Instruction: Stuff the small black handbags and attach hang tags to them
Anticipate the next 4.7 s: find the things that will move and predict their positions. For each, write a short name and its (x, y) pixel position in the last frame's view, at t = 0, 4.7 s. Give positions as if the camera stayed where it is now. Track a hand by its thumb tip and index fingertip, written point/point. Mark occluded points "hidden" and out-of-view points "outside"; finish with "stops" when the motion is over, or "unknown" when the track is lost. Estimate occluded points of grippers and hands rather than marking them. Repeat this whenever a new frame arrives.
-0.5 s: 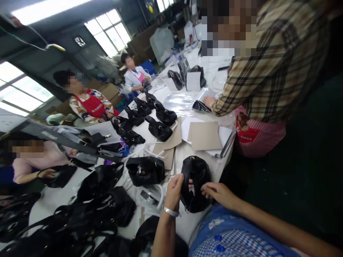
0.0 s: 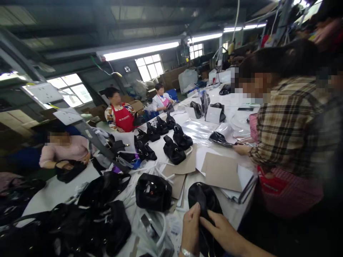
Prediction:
small black handbag: (205, 214) (168, 160)
right hand: (200, 217)/(193, 215) (164, 144)/(163, 144)

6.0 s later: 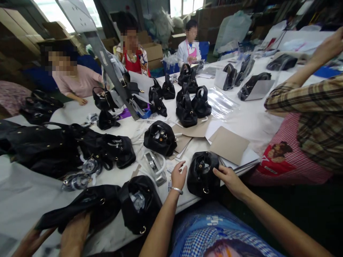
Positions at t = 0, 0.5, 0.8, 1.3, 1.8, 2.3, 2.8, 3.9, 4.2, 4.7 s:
small black handbag: (204, 173) (207, 173) (206, 173) (197, 160) (199, 159) (204, 162) (206, 171) stops
white hang tag with string: hidden hidden hidden hidden hidden hidden hidden (184, 198) (195, 194) (221, 197)
left hand: (186, 168)/(186, 163) (204, 171)/(204, 166) (199, 163)/(199, 157) (184, 163)/(181, 157) (196, 162)/(194, 155) (206, 166)/(203, 166) (197, 182)/(199, 179) (187, 197)/(176, 185) (181, 190)/(180, 185) (197, 179)/(196, 175)
right hand: (214, 168)/(208, 167) (216, 171)/(210, 170) (216, 156)/(211, 157) (206, 159)/(202, 155) (209, 161)/(211, 153) (216, 158)/(214, 153) (227, 163)/(226, 154) (179, 184)/(176, 188) (188, 180)/(186, 181) (209, 179)/(208, 180)

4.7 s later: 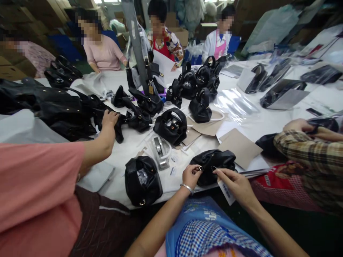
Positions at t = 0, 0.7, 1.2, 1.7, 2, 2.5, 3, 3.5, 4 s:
white hang tag with string: (226, 191) (223, 190) (221, 190) (221, 188) (220, 188) (220, 192) (201, 188) (202, 185) (196, 185)
left hand: (201, 172)/(201, 167) (204, 173)/(202, 167) (203, 172)/(202, 167) (203, 172)/(203, 166) (205, 171)/(203, 166) (202, 170)/(202, 167) (204, 178)/(202, 180) (199, 177)/(197, 179) (197, 179)/(195, 180)
right hand: (218, 173)/(215, 173) (216, 172)/(213, 171) (214, 171)/(210, 172) (215, 170)/(211, 173) (214, 170)/(210, 172) (213, 174)/(210, 176) (210, 188)/(205, 184) (210, 188)/(206, 185) (200, 183)/(196, 177)

